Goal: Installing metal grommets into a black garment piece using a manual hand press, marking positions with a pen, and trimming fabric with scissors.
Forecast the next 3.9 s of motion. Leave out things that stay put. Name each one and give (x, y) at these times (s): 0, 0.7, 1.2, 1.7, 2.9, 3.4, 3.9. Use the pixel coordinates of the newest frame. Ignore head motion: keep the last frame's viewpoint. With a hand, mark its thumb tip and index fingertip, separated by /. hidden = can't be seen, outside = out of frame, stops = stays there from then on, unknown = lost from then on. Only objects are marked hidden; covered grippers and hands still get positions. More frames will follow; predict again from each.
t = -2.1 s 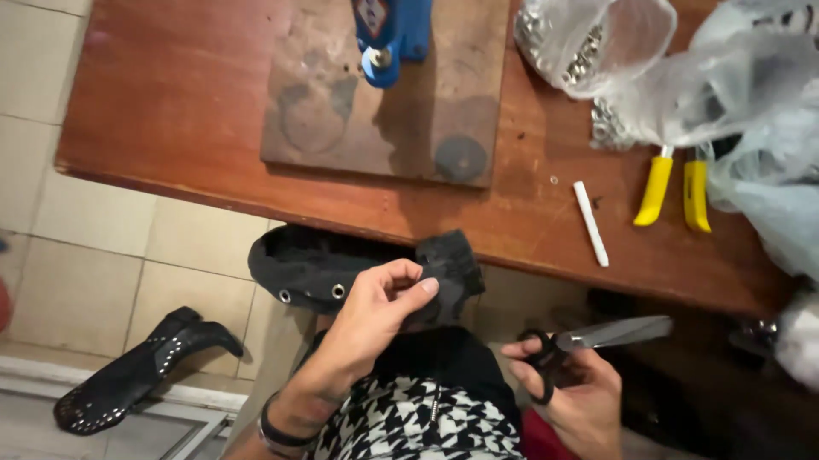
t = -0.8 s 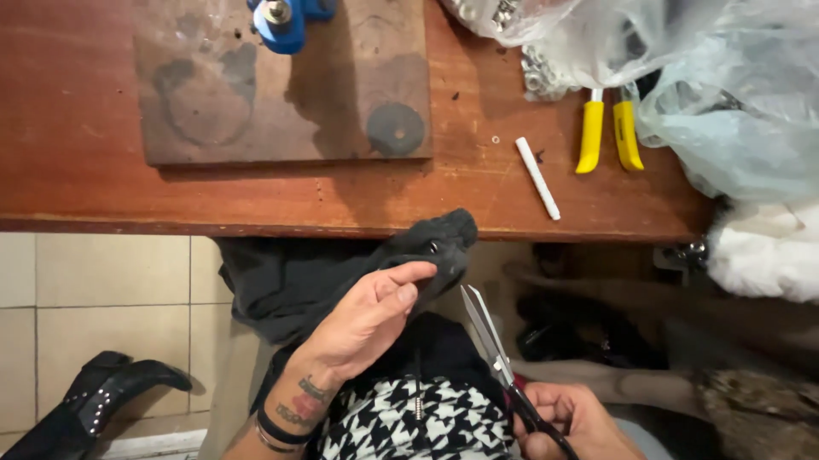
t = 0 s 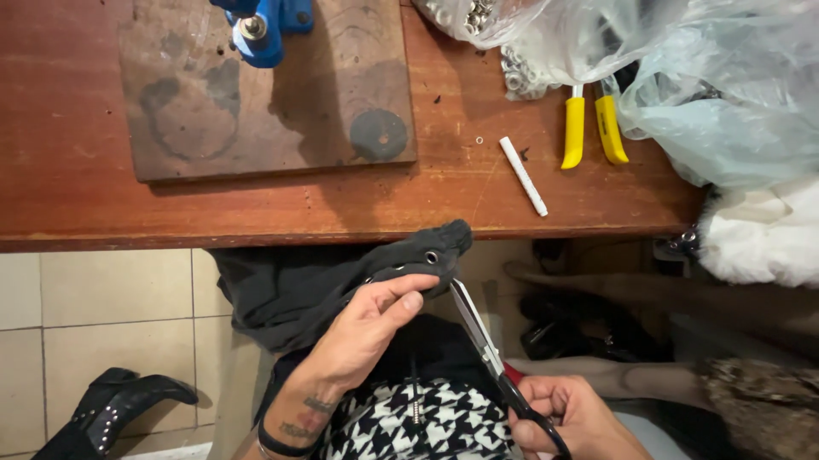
black garment with grommets: (320, 279) (328, 278) (328, 274) (331, 272) (327, 269) (334, 271) (334, 274)
left hand: (418, 301)/(439, 288) (412, 284)/(439, 280) (403, 269)/(436, 273) (411, 276)/(441, 278) (436, 282)/(435, 282) (440, 285)/(446, 290) (446, 294)/(448, 298)
right hand: (518, 432)/(520, 426) (493, 428)/(506, 425) (506, 424)/(511, 424) (498, 424)/(505, 422) (500, 441)/(511, 437) stops

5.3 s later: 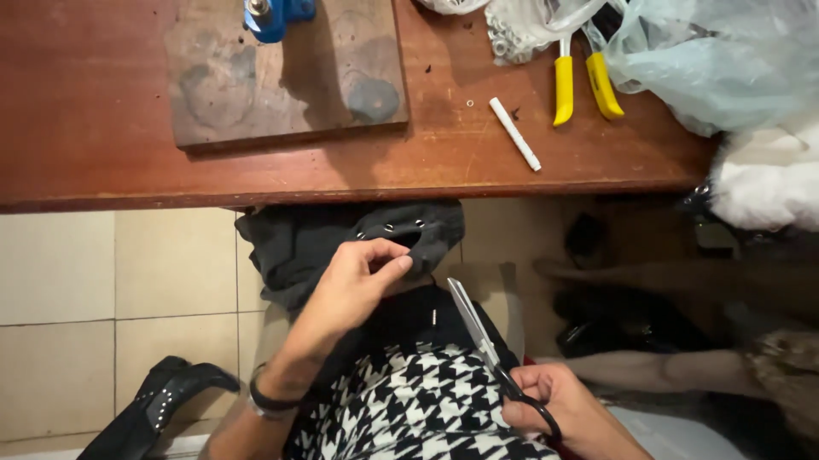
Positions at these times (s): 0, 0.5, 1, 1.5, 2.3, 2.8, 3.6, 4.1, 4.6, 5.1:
black-handled scissors: (493, 358) (476, 360) (470, 358) stops
left hand: (409, 262)/(412, 259) (405, 266)/(411, 269) (413, 273)/(419, 273) (418, 276)/(422, 279) (420, 279)/(423, 280) (420, 280)/(420, 277) (422, 276)/(424, 277) (425, 282)/(424, 276) (423, 279)/(422, 273) (423, 274)/(426, 275)
right hand: (502, 416)/(518, 415) (483, 420)/(500, 420) (476, 412)/(508, 419) (472, 406)/(492, 419) (479, 413)/(511, 417) (466, 399)/(484, 419) (469, 402)/(489, 420) (465, 395)/(487, 418) (458, 393)/(474, 414) (469, 398)/(489, 420)

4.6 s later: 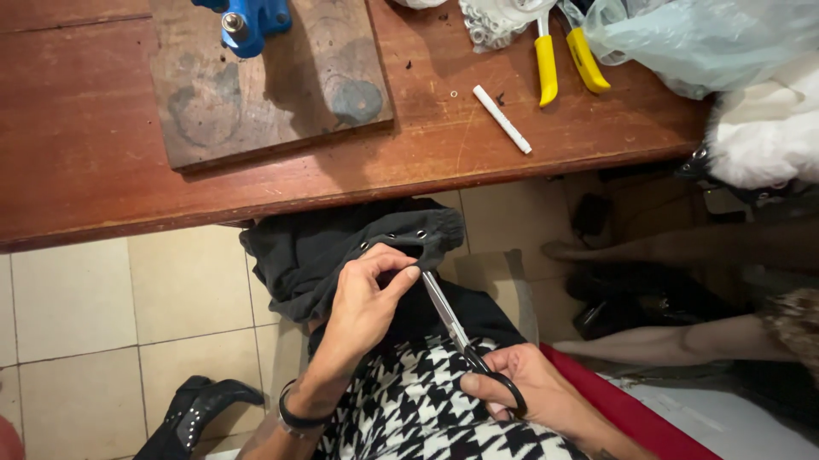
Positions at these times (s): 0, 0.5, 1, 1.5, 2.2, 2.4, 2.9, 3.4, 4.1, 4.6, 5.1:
black garment with grommets: (328, 248) (329, 247) (328, 249) (327, 241) (393, 375) (369, 339) (335, 264) (340, 260) (346, 261) stops
black-handled scissors: (462, 342) (465, 344) (462, 343) (463, 330) (551, 143) (521, 43) (558, 298) (506, 365) (501, 365) (490, 361) (499, 360)
left hand: (414, 270)/(413, 265) (415, 266)/(419, 268) (416, 273)/(420, 271) (411, 262)/(416, 259) (380, 387)/(408, 359) (350, 376)/(370, 354) (382, 289)/(391, 283) (395, 287)/(403, 284) (404, 292)/(409, 293) (408, 293)/(408, 292) (407, 288)/(413, 287)
right hand: (461, 379)/(479, 398) (472, 382)/(495, 403) (467, 382)/(485, 405) (467, 378)/(486, 393) (446, 333)/(454, 240) (436, 272)/(423, 182) (569, 359)/(578, 355) (558, 404)/(546, 386) (543, 398)/(539, 390) (516, 405)/(523, 416) (532, 403)/(530, 402)

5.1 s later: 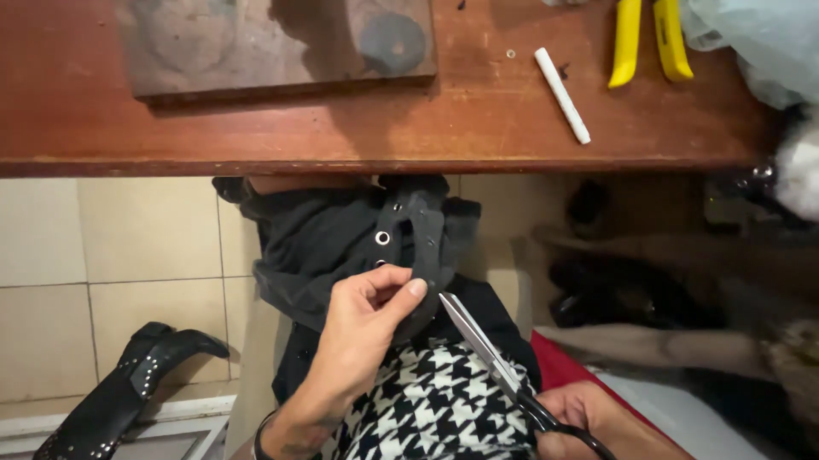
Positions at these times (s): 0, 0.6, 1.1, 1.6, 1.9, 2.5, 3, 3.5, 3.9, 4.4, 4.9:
black garment with grommets: (358, 245) (360, 246) (362, 248) (358, 251) (358, 252) (357, 250) (343, 253) (349, 254) (350, 256) stops
black-handled scissors: (507, 378) (506, 382) (501, 383) (504, 387) (501, 388) (498, 384) (508, 394) (484, 400) (483, 399) (476, 396) (490, 404)
left hand: (423, 289)/(429, 287) (431, 296)/(433, 296) (426, 294)/(429, 294) (428, 297)/(435, 297) (428, 302)/(429, 301) (427, 297)/(426, 294) (393, 317)/(387, 303) (396, 316)/(398, 321) (400, 320)/(399, 327) (403, 318)/(404, 321) (403, 315)/(406, 321)
right hand: (539, 436)/(534, 430) (526, 430)/(514, 453) (520, 437)/(539, 457) (529, 438)/(533, 459) (518, 440)/(546, 457) (507, 449)/(526, 455) (536, 455)/outside (513, 436)/(530, 441) (509, 444)/(536, 454) (494, 443)/outside (514, 458)/outside

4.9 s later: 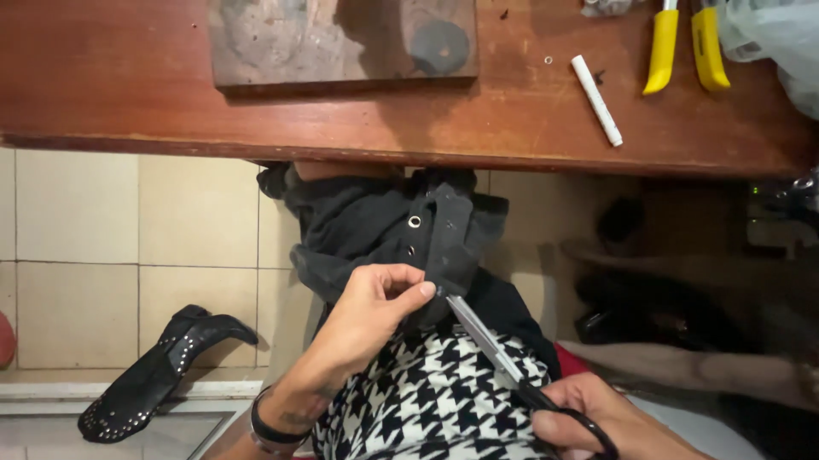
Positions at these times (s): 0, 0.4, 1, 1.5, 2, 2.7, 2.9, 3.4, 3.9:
black garment with grommets: (384, 233) (386, 230) (385, 233) (381, 234) (362, 210) (434, 223) (455, 222) (401, 211) (396, 224)
black-handled scissors: (512, 373) (513, 373) (507, 371) (537, 360) (600, 262) (583, 46) (576, 37) (540, 380) (524, 378)
left hand: (430, 285)/(432, 292) (436, 289)/(442, 296) (436, 291)/(435, 296) (424, 284)/(426, 281) (416, 285)/(410, 276) (411, 247)/(420, 229) (426, 249)/(430, 245) (422, 269)/(425, 267) (435, 297)/(427, 281)
right hand: (535, 421)/(569, 436) (531, 422)/(570, 432) (518, 420)/(568, 434) (566, 398)/(580, 412) (522, 331)/(537, 292) (542, 147)/(521, 128) (542, 131)/(538, 121) (588, 428)/(570, 401) (565, 428)/(560, 400)

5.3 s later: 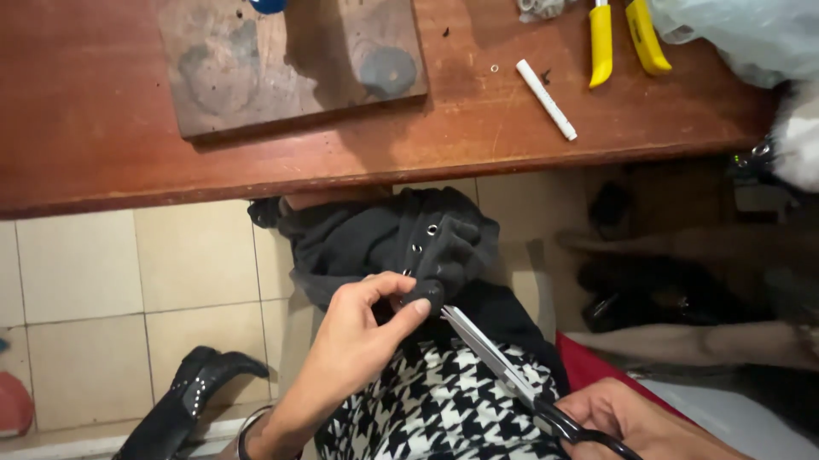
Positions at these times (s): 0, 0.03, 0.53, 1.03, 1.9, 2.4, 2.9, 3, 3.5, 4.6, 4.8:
black garment with grommets: (386, 245) (385, 246) (384, 245) (384, 251) (309, 300) (223, 398) outside outside (322, 345) (336, 379) (342, 340)
black-handled scissors: (525, 391) (525, 391) (519, 382) (512, 388) (642, 65) (675, 40) (646, 54) stops
left hand: (421, 303)/(419, 298) (422, 304)/(421, 299) (428, 306)/(426, 304) (429, 310)/(423, 306) (217, 388)/(206, 385) unknown
right hand: (568, 435)/(566, 418) (568, 435)/(564, 417) (557, 424)/(541, 431) (545, 441)/(541, 451) (654, 93)/(681, 82) (686, 65)/(714, 56) outside outside (412, 293)/(427, 249) (413, 308)/(407, 289) (373, 274)/(360, 263)

